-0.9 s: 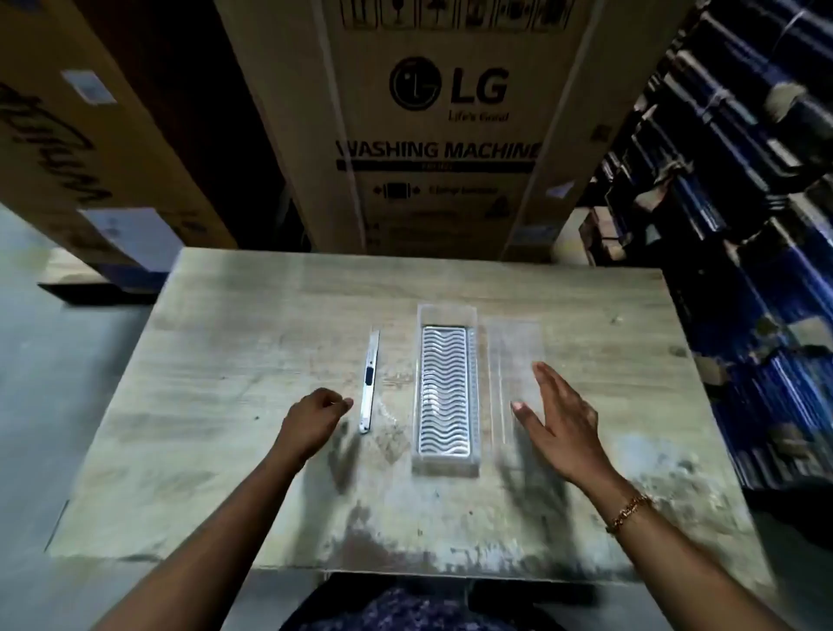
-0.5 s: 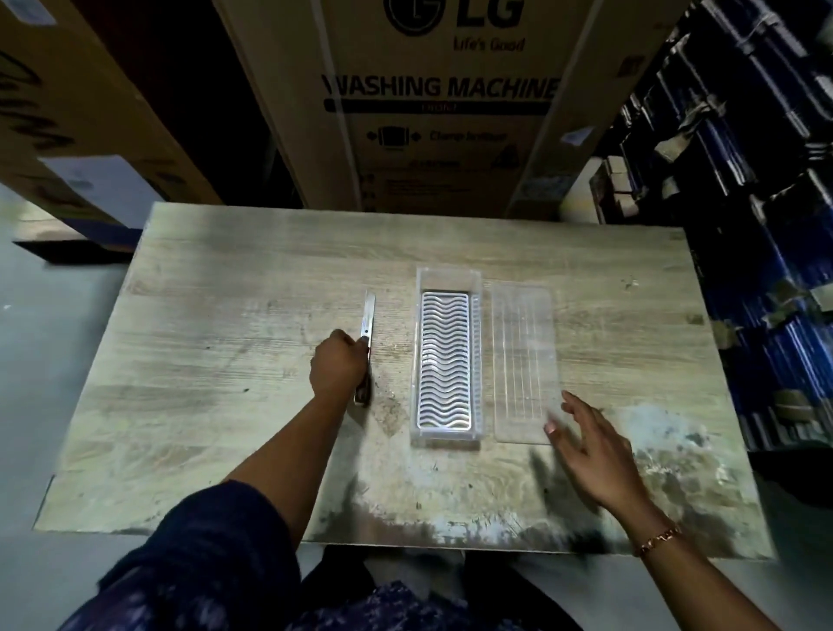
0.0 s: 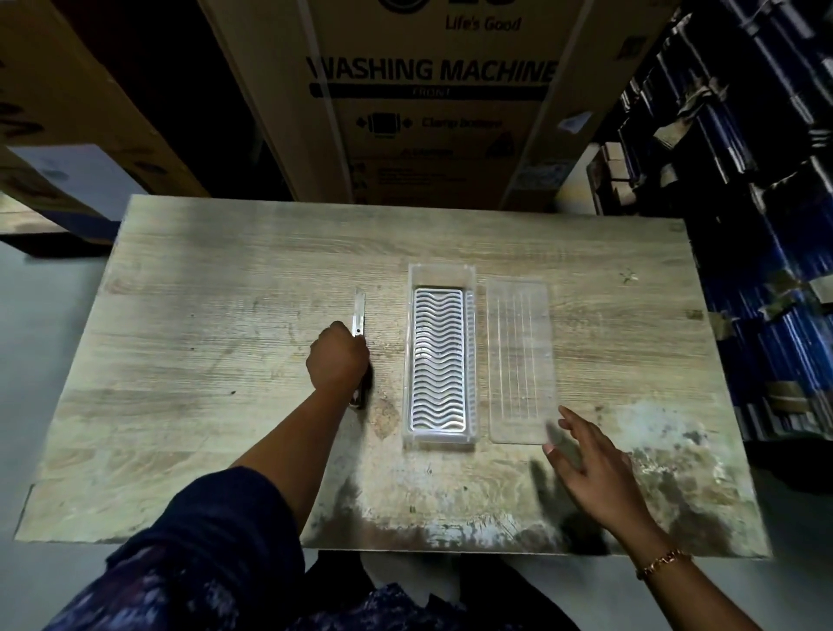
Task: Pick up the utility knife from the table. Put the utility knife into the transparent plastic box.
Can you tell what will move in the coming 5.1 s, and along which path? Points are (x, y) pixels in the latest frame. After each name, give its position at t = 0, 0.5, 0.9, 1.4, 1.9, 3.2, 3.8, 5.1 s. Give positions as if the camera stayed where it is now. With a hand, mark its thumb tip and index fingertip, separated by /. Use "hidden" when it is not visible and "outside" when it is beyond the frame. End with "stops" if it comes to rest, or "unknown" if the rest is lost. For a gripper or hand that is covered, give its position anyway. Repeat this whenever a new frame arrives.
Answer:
silver utility knife: (358, 347) (368, 339) (366, 329) (364, 328) (346, 323) (365, 330) (351, 343) (451, 373)
left hand: (359, 338)/(343, 344) (373, 342)/(356, 340) (363, 318)/(369, 322) (359, 324)/(371, 297) (336, 343)/(352, 321) (360, 337)/(372, 326) (354, 349)/(366, 322) (424, 378)/(428, 381)
right hand: (545, 447)/(560, 409) (532, 448)/(545, 406) (538, 454)/(551, 411) (518, 445)/(528, 399) (525, 450)/(535, 404) (531, 459)/(537, 420) (528, 467)/(535, 428) (515, 425)/(564, 391)

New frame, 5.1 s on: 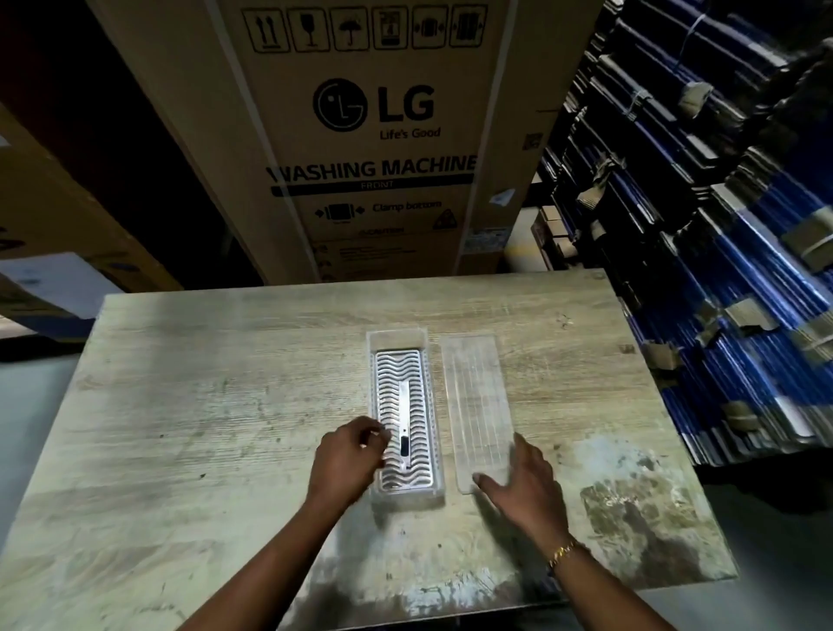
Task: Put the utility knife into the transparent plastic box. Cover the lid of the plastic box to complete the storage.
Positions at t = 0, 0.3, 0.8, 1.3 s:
transparent plastic lid: (478, 410) (479, 410) (440, 398) (403, 406)
left hand: (383, 436)/(388, 439) (324, 495)/(331, 497) (405, 402)/(405, 388) (375, 419)/(368, 429)
right hand: (476, 473)/(519, 434) (451, 443)/(516, 419) (463, 407)/(469, 388) (423, 412)/(429, 409)

